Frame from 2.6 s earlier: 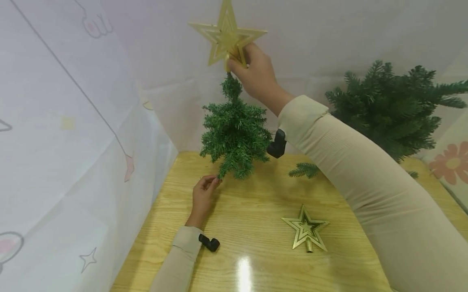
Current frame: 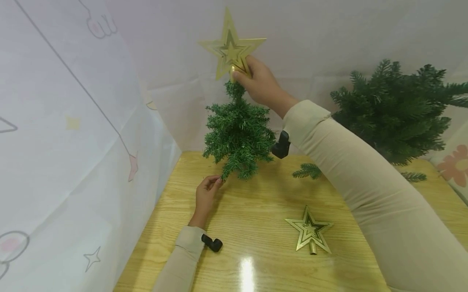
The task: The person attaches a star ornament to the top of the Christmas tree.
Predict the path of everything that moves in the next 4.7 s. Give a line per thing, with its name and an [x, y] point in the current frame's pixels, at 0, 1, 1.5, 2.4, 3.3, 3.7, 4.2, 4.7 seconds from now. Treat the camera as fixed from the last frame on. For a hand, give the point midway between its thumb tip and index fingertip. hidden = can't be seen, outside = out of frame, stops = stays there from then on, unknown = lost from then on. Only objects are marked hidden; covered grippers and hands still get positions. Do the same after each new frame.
left hand: [215, 179] [216, 179] [216, 179] [216, 179] [216, 179] [215, 179] [210, 177] [204, 174]
right hand: [228, 73] [228, 75] [228, 75] [227, 74] [234, 71] [240, 67] [260, 60] [263, 72]

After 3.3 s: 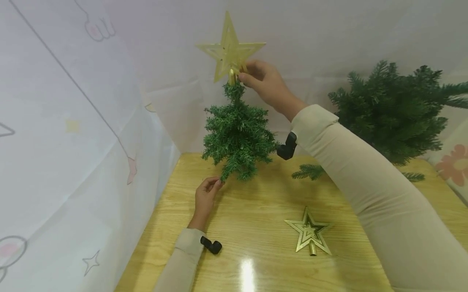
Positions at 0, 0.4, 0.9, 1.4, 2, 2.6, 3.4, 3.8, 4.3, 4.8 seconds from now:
left hand: [215, 181] [213, 180] [209, 178] [203, 176] [213, 171] [235, 178] [264, 182] [268, 184] [274, 182] [277, 180]
right hand: [232, 72] [238, 69] [258, 61] [262, 73] [278, 107] [287, 136] [316, 169] [318, 176] [321, 188] [323, 195]

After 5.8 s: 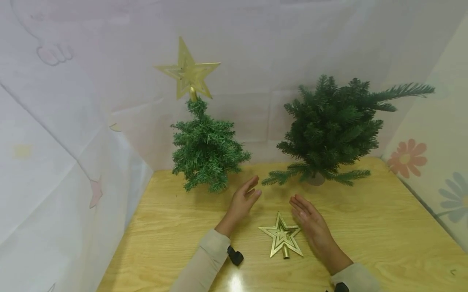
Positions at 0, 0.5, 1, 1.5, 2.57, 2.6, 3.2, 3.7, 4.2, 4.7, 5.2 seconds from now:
gold star tree topper: [281, 236] [281, 236] [281, 236] [281, 236] [281, 234] [281, 234] [282, 234] [282, 231] [287, 226] [290, 222] [291, 223]
right hand: [293, 205] [294, 209] [294, 212] [287, 217] [284, 233] [284, 233] [286, 235] [285, 235] [287, 228] [291, 221] [297, 214]

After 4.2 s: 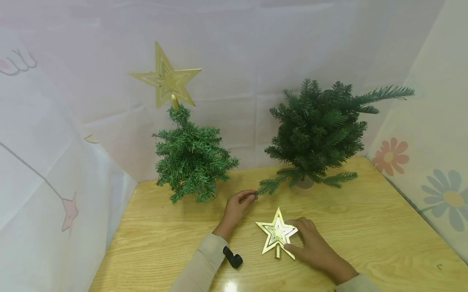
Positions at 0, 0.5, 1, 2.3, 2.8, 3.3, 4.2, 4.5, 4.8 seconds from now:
right hand: [278, 234] [282, 227] [287, 219] [283, 234] [280, 235] [276, 235] stops

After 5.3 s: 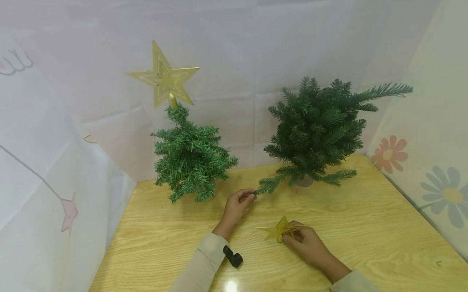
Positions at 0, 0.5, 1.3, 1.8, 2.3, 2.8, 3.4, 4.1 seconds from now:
gold star tree topper: [282, 228] [284, 219] [288, 196] [294, 181] [303, 163] [305, 153] [305, 132] [303, 120]
right hand: [275, 234] [277, 226] [282, 204] [290, 191] [296, 173] [298, 165] [299, 144] [297, 132]

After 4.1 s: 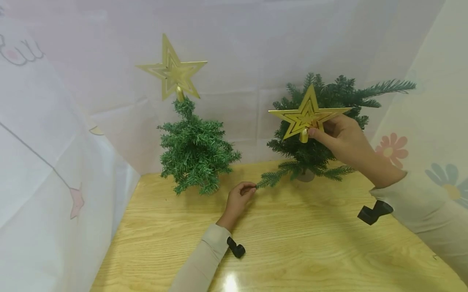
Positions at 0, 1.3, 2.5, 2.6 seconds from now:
gold star tree topper: [308, 115] [320, 73] [329, 51] [331, 48]
right hand: [301, 127] [310, 88] [317, 67] [318, 64]

